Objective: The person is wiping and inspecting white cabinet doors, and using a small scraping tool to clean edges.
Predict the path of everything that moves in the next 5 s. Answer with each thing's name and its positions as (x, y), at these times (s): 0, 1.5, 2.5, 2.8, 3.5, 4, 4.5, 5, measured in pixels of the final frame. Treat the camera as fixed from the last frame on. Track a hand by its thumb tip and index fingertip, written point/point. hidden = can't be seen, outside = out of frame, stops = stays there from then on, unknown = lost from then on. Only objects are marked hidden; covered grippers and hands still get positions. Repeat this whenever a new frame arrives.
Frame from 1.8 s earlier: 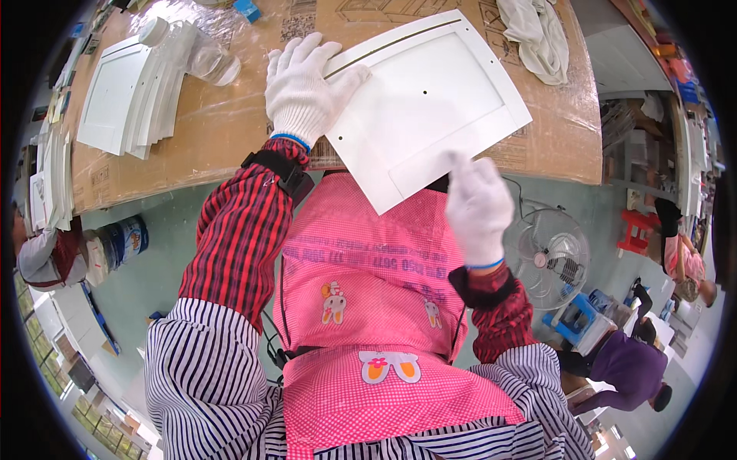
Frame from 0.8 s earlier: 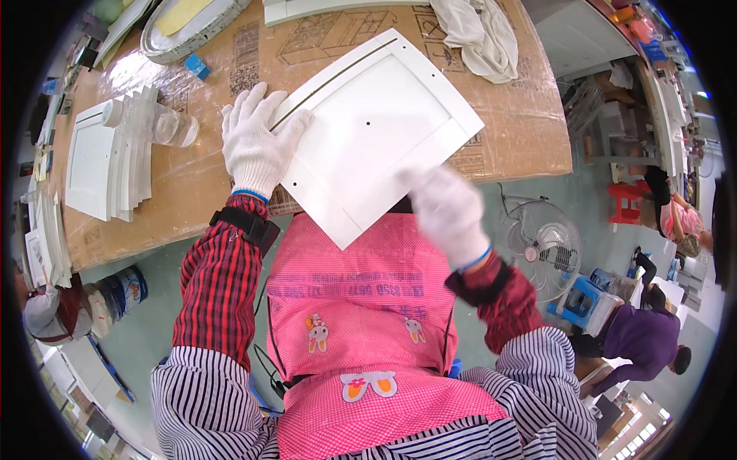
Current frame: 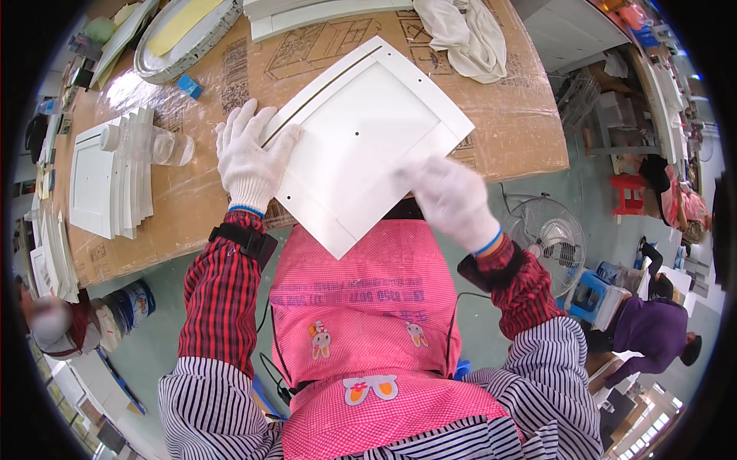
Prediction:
white cabinet door panel: (359, 139) (359, 123) (338, 117) stops
small gray scraping tool: (401, 174) (441, 182) (437, 111) (440, 110) (429, 130) (439, 120) (447, 114) (438, 118)
left hand: (293, 131)/(267, 111) (309, 137)/(269, 114) (303, 116)/(273, 89) stops
right hand: (433, 168)/(421, 163) (445, 197)/(442, 185) (439, 130)/(433, 117) (441, 130)/(436, 116) (440, 143)/(435, 132) (443, 137)/(440, 125) (448, 130)/(444, 120) (442, 133)/(440, 123)

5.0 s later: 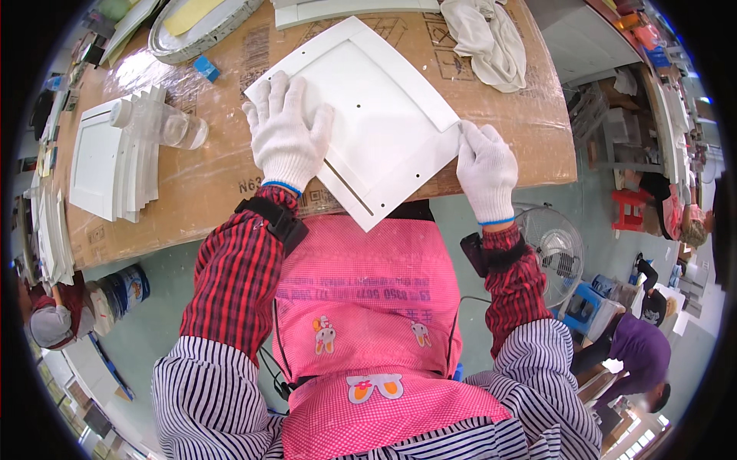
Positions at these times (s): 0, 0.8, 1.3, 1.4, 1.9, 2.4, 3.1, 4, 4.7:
small gray scraping tool: (459, 123) (468, 117) (442, 142) (460, 127) (440, 122) (459, 126) (398, 175) (483, 127) (466, 129)
right hand: (463, 138)/(461, 128) (468, 131)/(465, 122) (453, 153)/(448, 136) (459, 148)/(455, 132) (454, 131)/(448, 117) (458, 142)/(455, 128) (425, 179)/(412, 165) (480, 136)/(479, 130) (468, 139)/(464, 129)

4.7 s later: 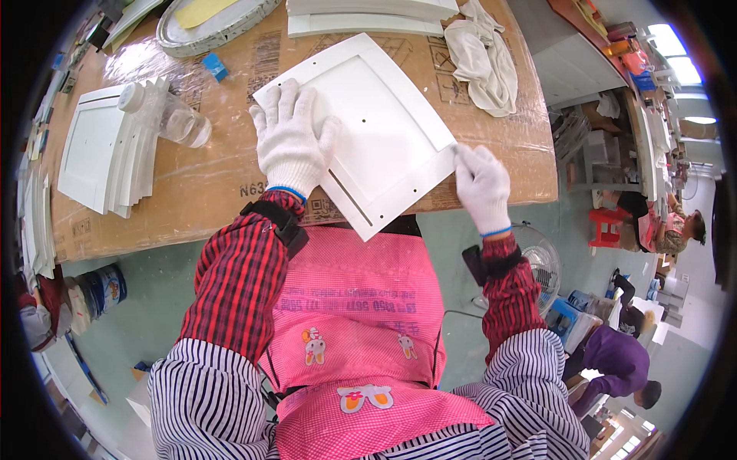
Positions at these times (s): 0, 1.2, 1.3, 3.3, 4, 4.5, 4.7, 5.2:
small gray scraping tool: (454, 148) (433, 157) (442, 155) (489, 144) (381, 201) (363, 229) (389, 203) (383, 208)
left hand: (328, 120)/(306, 89) (324, 121)/(304, 92) (324, 122)/(304, 93) (327, 119)/(307, 90) (330, 117)/(308, 87) (331, 118)/(308, 88) (331, 119)/(308, 86) (321, 157)/(311, 100)
right hand: (455, 157)/(452, 149) (444, 164)/(443, 158) (441, 167)/(439, 161) (489, 146)/(489, 138) (394, 211)/(384, 195) (369, 243)/(359, 228) (401, 212)/(393, 201) (393, 218)/(385, 205)

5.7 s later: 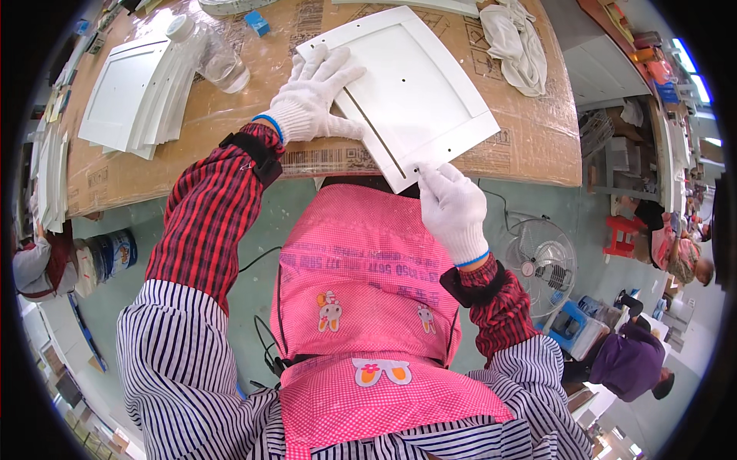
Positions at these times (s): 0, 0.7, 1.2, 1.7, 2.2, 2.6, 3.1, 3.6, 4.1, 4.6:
white cabinet door panel: (402, 90) (401, 89) (430, 100) stops
small gray scraping tool: (420, 168) (418, 170) (516, 159) (476, 152) (522, 146) (510, 154) (503, 157) (503, 160) (500, 159) (487, 158)
right hand: (426, 179)/(420, 167) (425, 178)/(417, 173) (516, 167)/(519, 158) (479, 161)/(476, 150) (520, 150)/(521, 142) (514, 164)/(514, 156) (502, 167)/(500, 156) (504, 168)/(502, 158) (501, 168)/(500, 158) (487, 168)/(487, 157)

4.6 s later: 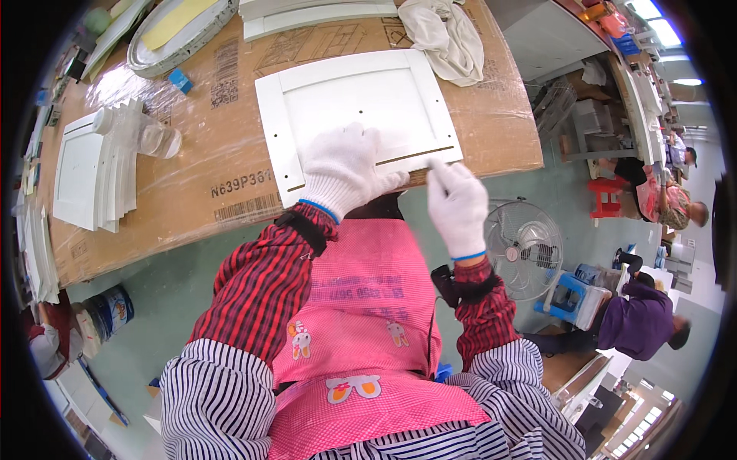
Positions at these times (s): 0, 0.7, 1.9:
small gray scraping tool: (430, 162) (442, 140) (410, 139)
right hand: (431, 173)/(430, 162) (445, 152)/(442, 143) (411, 153)/(409, 144)

